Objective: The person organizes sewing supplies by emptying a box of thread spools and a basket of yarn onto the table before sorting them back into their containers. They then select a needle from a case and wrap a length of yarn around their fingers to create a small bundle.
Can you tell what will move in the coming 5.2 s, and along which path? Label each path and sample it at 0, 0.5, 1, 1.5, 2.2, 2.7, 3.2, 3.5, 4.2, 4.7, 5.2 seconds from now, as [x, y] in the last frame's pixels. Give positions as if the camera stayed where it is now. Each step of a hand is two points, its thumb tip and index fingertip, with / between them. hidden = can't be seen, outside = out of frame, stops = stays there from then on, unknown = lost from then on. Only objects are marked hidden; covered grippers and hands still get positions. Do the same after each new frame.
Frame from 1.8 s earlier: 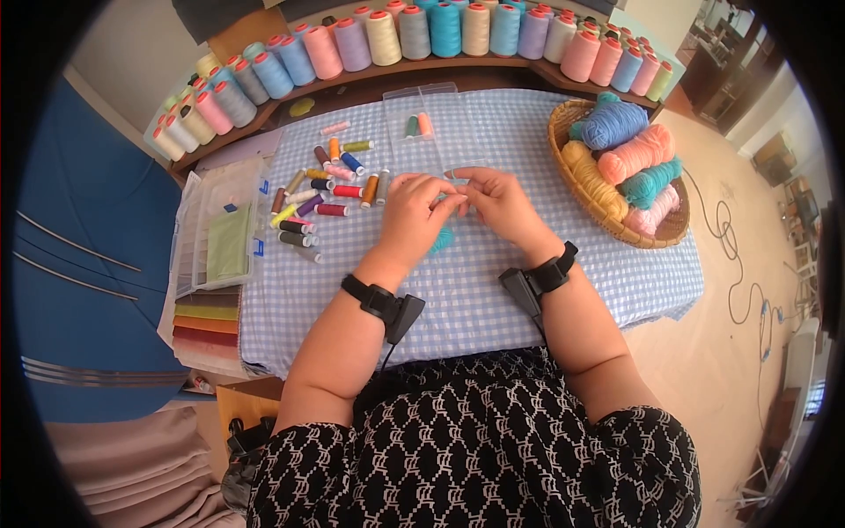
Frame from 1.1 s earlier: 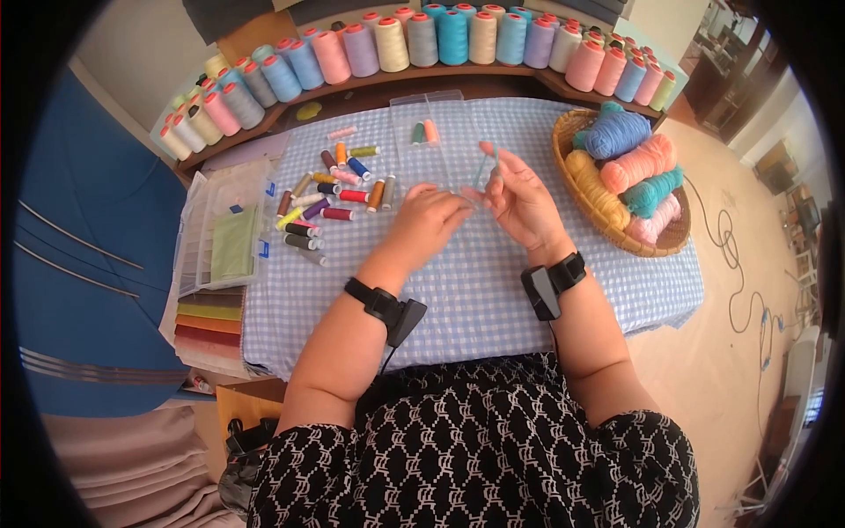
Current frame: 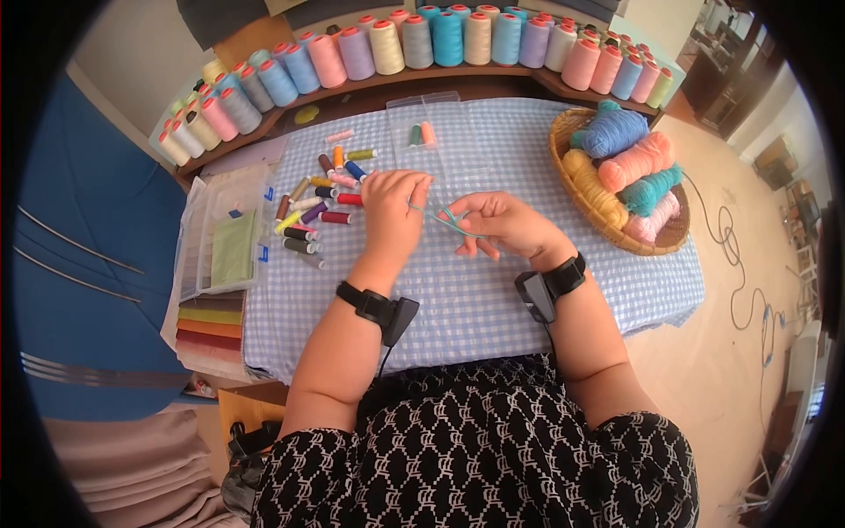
small teal yarn skein: hidden hidden hidden [431, 181] [452, 182] [479, 193] [472, 212] [482, 234] [414, 177] [428, 171] [446, 165]
looped length of teal yarn: [456, 223] [467, 243] [487, 164] [455, 216] [465, 187] [453, 222] [503, 157] [505, 156] [456, 145] [524, 60] [466, 140]
left hand: [429, 186]/[430, 184] [436, 196]/[436, 195] [473, 221]/[469, 219] [438, 189]/[436, 192] [460, 206]/[455, 208] [450, 197]/[439, 202] [465, 219]/[459, 219] [468, 220]/[465, 217] [440, 98]/[437, 110] [484, 160]/[475, 160] [450, 128]/[435, 130]
right hand: [461, 221]/[444, 217] [481, 234]/[446, 234] [483, 173]/[481, 151] [469, 216]/[444, 214] [466, 193]/[460, 175] [461, 222]/[443, 221] [511, 157]/[491, 136] [502, 160]/[504, 136] [478, 152]/[438, 133] [513, 85]/[511, 31] [489, 156]/[458, 131]

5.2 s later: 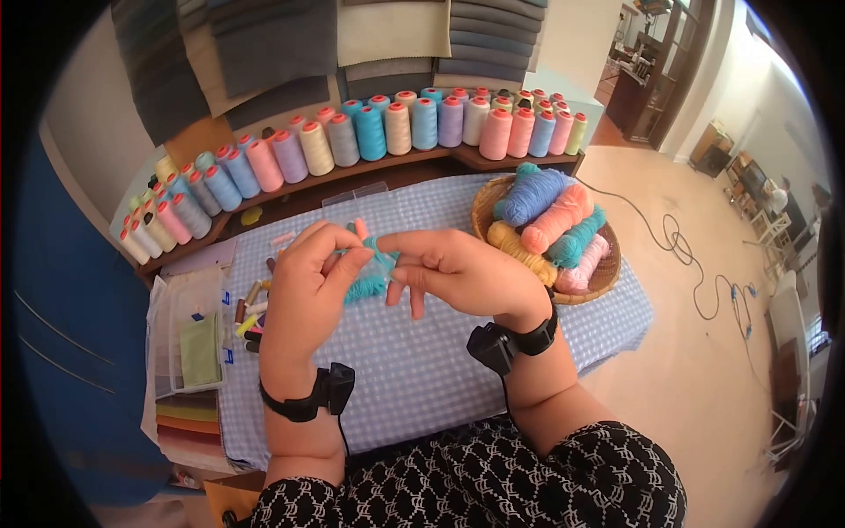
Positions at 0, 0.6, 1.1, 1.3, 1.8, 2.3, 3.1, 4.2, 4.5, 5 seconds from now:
small teal yarn skein: [366, 285] [370, 298] [368, 291] [367, 288] [353, 291] [358, 290] [366, 290] [389, 307] [409, 289] [367, 289]
looped length of teal yarn: [380, 259] [410, 254] [408, 185] [395, 216] [383, 285] [424, 187] [434, 206] [423, 191] [406, 197] [389, 247]
left hand: [365, 252]/[354, 254] [372, 249]/[365, 260] [384, 265]/[379, 262] [374, 255]/[365, 259] [359, 249]/[350, 258] [411, 286]/[404, 284] [376, 254]/[369, 260] [395, 269]/[400, 262] [383, 259]/[380, 259] [364, 239]/[358, 236]
right hand: [401, 271]/[374, 251] [442, 261]/[378, 229] [412, 230]/[407, 168] [412, 248]/[392, 208] [415, 304]/[371, 278] [424, 225]/[413, 168] [524, 228]/[407, 169] [463, 236]/[404, 155] [394, 263]/[398, 179] [476, 232]/[366, 234]

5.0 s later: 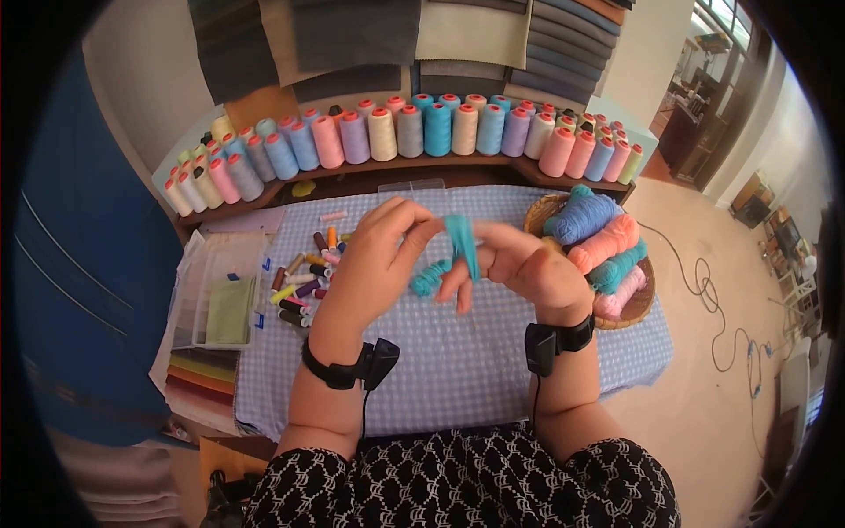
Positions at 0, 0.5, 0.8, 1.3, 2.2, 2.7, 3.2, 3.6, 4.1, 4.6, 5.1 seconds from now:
small teal yarn skein: [429, 279] [438, 279] [422, 278] hidden hidden [479, 327] [511, 315] [505, 298] [498, 275] [490, 252] [510, 287]
looped length of teal yarn: [461, 243] [472, 199] [455, 266] [487, 184] [495, 190] [462, 279] [508, 181] [465, 208] [470, 259] [480, 203] [467, 270]
left hand: [435, 230]/[428, 227] [449, 250]/[446, 244] [439, 236]/[432, 236] [458, 259]/[450, 254] [465, 271]/[457, 266] [437, 237]/[432, 238] [456, 254]/[452, 254] [439, 247]/[430, 244] [442, 241]/[437, 244] [456, 255]/[450, 256] [445, 241]/[437, 242]
right hand: [552, 244]/[441, 226] [530, 226]/[466, 184] [515, 255]/[442, 259] [563, 232]/[482, 161] [604, 217]/[492, 152] [547, 285]/[442, 268] [594, 244]/[502, 143] [456, 272]/[461, 208] [599, 291]/[450, 237] [493, 264]/[477, 194] [570, 259]/[446, 261]

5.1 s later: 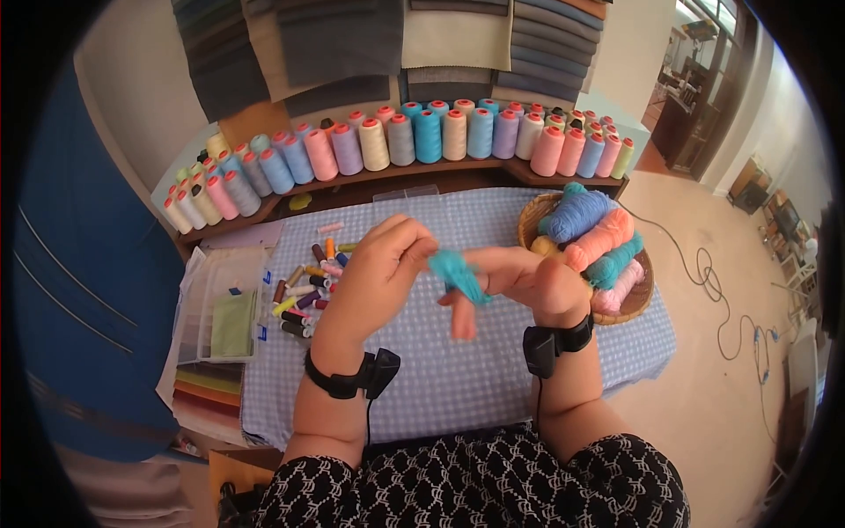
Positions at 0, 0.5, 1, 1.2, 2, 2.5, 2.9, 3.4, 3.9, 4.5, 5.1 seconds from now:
small teal yarn skein: [500, 287] [522, 321] [522, 321] [540, 360] [432, 271] [400, 273] [430, 283] [430, 302] [430, 321] [459, 368] [459, 368]
looped length of teal yarn: [457, 273] [460, 202] [547, 173] [567, 174] [530, 187] [504, 184] [453, 244] [506, 225] [460, 266] [505, 188] [482, 181]
left hand: [435, 246]/[428, 247] [446, 255]/[439, 260] [471, 278]/[463, 244] [527, 368]/[540, 336] [437, 282]/[436, 240] [486, 271]/[488, 267] [444, 243]/[443, 256] [460, 261]/[456, 272] [446, 250]/[435, 254] [456, 260]/[453, 259] [480, 356]/[486, 315]
right hand: [554, 255]/[435, 265] [497, 245]/[456, 186] [596, 202]/[530, 145] [619, 207]/[548, 146] [583, 223]/[514, 160] [591, 219]/[488, 152] [479, 285]/[450, 243] [654, 258]/[473, 189] [464, 300]/[454, 266] [606, 240]/[485, 154] [481, 222]/[475, 165]

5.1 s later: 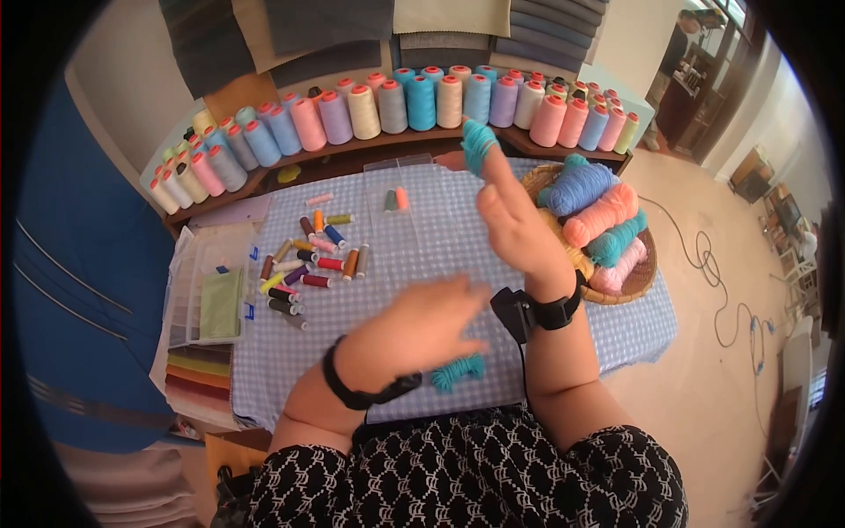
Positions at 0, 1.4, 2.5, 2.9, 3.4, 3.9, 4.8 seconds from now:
small teal yarn skein: [458, 372] [458, 372] hidden hidden [384, 318] [389, 349] hidden
looped length of teal yarn: [477, 144] [472, 176] [457, 225] [479, 152] [442, 241] [481, 151] [438, 227]
left hand: [474, 337]/[480, 292] [475, 241]/[466, 214] [426, 202]/[421, 210] [452, 233]/[444, 231] [424, 204]/[419, 209] [446, 219]/[443, 226] [413, 187]/[416, 198]
right hand: [475, 189]/[469, 128] [575, 137]/[448, 140] [579, 178]/[426, 216] [541, 168]/[461, 127] [504, 216]/[429, 254] [582, 149]/[463, 118] [510, 190]/[420, 234]

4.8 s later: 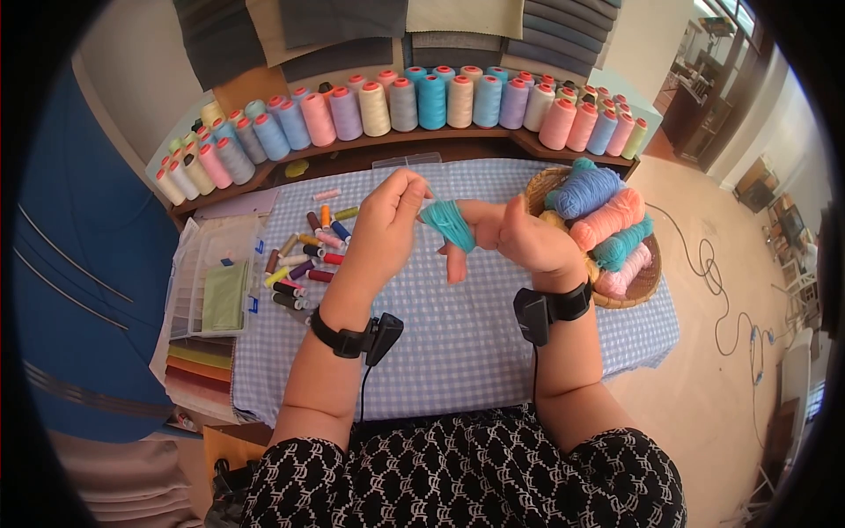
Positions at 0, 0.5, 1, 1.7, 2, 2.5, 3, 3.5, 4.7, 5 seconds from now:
small teal yarn skein: hidden hidden hidden [443, 254] [427, 257] [433, 265] [439, 247] [436, 267] [433, 355] [432, 346]
looped length of teal yarn: [449, 224] [497, 153] [458, 231] [500, 148] [446, 220] [514, 155] [472, 187] [530, 147] [532, 138] [527, 133]
left hand: [424, 184]/[427, 196] [464, 223]/[460, 228] [440, 198]/[435, 203] [460, 218]/[453, 221] [439, 200]/[432, 201] [458, 219]/[451, 221] [449, 211]/[444, 212] [460, 222]/[452, 223] [452, 213]/[444, 217] [429, 194]/[428, 204]
right hand: [523, 190]/[431, 231] [602, 159]/[483, 116] [482, 214]/[452, 248] [537, 173]/[483, 127] [455, 232]/[447, 238] [644, 180]/[486, 120] [460, 210]/[467, 217] [658, 179]/[515, 104] [610, 170]/[522, 98] [509, 160]/[521, 111]

